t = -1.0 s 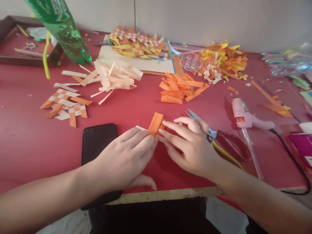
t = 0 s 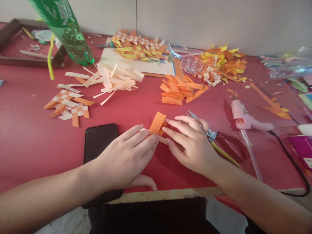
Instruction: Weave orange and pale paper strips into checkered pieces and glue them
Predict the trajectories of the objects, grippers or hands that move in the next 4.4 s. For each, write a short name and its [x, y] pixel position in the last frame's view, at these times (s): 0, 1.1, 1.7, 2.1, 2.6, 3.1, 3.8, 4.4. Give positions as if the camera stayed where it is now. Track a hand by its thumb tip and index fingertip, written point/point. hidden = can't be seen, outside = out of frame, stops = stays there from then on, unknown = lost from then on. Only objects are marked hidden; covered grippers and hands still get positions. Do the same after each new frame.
pale paper strip: hidden [180, 121] [180, 122] [181, 124] [181, 125] [188, 128] [164, 130] [159, 135]
left hand: [159, 191]/[157, 143] [158, 188]/[158, 144] [158, 187]/[158, 143] [159, 188]/[158, 142] [164, 182]/[158, 143] [162, 182]/[158, 142] stops
right hand: [170, 137]/[163, 131] [171, 141]/[162, 142] [172, 145]/[158, 143] [172, 147]/[160, 145] [174, 153]/[165, 149] [184, 126]/[184, 126] [170, 143]/[164, 140] [168, 141]/[162, 137]

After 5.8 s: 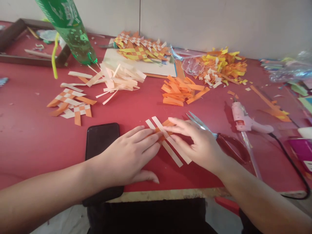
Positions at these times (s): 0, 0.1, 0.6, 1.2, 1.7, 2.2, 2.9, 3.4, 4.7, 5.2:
pale paper strip: [171, 140] [169, 140] [172, 144] [166, 145] stops
pink hot glue gun: [242, 120] [242, 120] [242, 120] [242, 120] [242, 120] [242, 120] [242, 120] hidden [198, 124] [196, 123]
left hand: [161, 182]/[159, 146] [161, 182]/[160, 145] [162, 177]/[159, 145] [160, 170]/[157, 142] [160, 172]/[157, 145] [162, 178]/[158, 142] [164, 182]/[158, 142] [161, 181]/[161, 141] [158, 170]/[159, 139] [158, 169]/[159, 139]
right hand: [175, 134]/[168, 118] [174, 135]/[167, 118] [174, 134]/[164, 121] [170, 139]/[162, 126] [169, 136]/[162, 127] [172, 136]/[162, 126] [172, 137]/[163, 126] [214, 122]/[206, 105] [199, 133]/[187, 130] [198, 133]/[174, 128]

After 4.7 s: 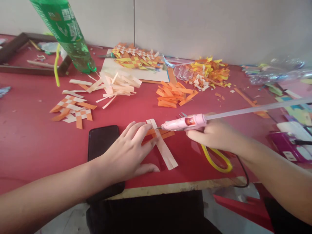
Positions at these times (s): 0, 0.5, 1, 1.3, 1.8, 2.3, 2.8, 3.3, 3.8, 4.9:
pink hot glue gun: [190, 123] [188, 122] [184, 120] [180, 120] [194, 127] [212, 119] stops
left hand: [156, 166]/[156, 139] [156, 166]/[156, 138] [156, 166]/[156, 138] [157, 168]/[156, 137] [157, 166]/[157, 137] [156, 165]/[155, 139] [155, 164]/[156, 137] [157, 164]/[156, 138] [158, 167]/[152, 143] [158, 175]/[153, 141]
right hand: [191, 130]/[180, 129] [190, 130]/[169, 127] [190, 125]/[172, 126] [189, 123]/[179, 125] [200, 132]/[199, 134] [228, 121]/[217, 113] [160, 129]/[159, 126] [160, 131]/[159, 126] stops

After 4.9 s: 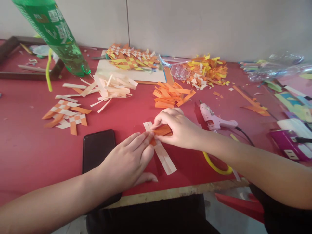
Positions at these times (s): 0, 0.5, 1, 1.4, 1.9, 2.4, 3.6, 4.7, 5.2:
left hand: [157, 180]/[150, 145] [159, 181]/[158, 141] [159, 180]/[157, 141] [161, 179]/[156, 142] [159, 178]/[159, 139] [160, 179]/[158, 140] [160, 179]/[156, 143] [159, 181]/[152, 144] [158, 180]/[152, 145]
right hand: [157, 135]/[158, 127] [157, 130]/[159, 126] [159, 129]/[154, 129] [159, 129]/[151, 130] [160, 129]/[160, 128] [158, 129]/[162, 130] [160, 127]/[161, 129] [157, 134]/[153, 128] [158, 134]/[153, 128]

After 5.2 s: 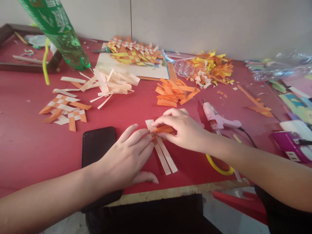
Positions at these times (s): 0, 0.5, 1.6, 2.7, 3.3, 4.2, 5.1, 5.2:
left hand: [159, 180]/[153, 144] [159, 177]/[154, 143] [160, 176]/[157, 140] [157, 171]/[158, 136] [159, 176]/[158, 138] [157, 168]/[157, 136] [155, 165]/[159, 138] [155, 165]/[159, 139]
right hand: [160, 132]/[155, 126] [160, 132]/[155, 126] [156, 126]/[158, 120] [171, 138]/[164, 139] [179, 136]/[166, 134] [173, 149]/[163, 149] [179, 145]/[164, 147] [179, 146]/[164, 146]

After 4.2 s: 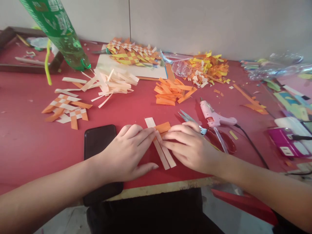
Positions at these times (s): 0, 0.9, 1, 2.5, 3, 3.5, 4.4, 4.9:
pale paper strip: [162, 144] [163, 143] [163, 143] [164, 144] [164, 145] [164, 145] [166, 137] [159, 136]
pink hot glue gun: [212, 116] [212, 116] [212, 116] [193, 137] [193, 134] [184, 134] [210, 116] [210, 116]
left hand: [156, 163]/[156, 133] [155, 160]/[158, 135] [155, 160]/[158, 136] [152, 158]/[156, 139] [143, 148]/[156, 137] [145, 143]/[154, 138] [149, 146]/[154, 141] [150, 145]/[155, 138]
right hand: [171, 144]/[162, 145] [177, 141]/[163, 143] [178, 142]/[163, 143] [201, 143]/[199, 144] [201, 143]/[190, 149] [199, 137]/[204, 140] [207, 135]/[194, 127] [166, 144]/[155, 140]

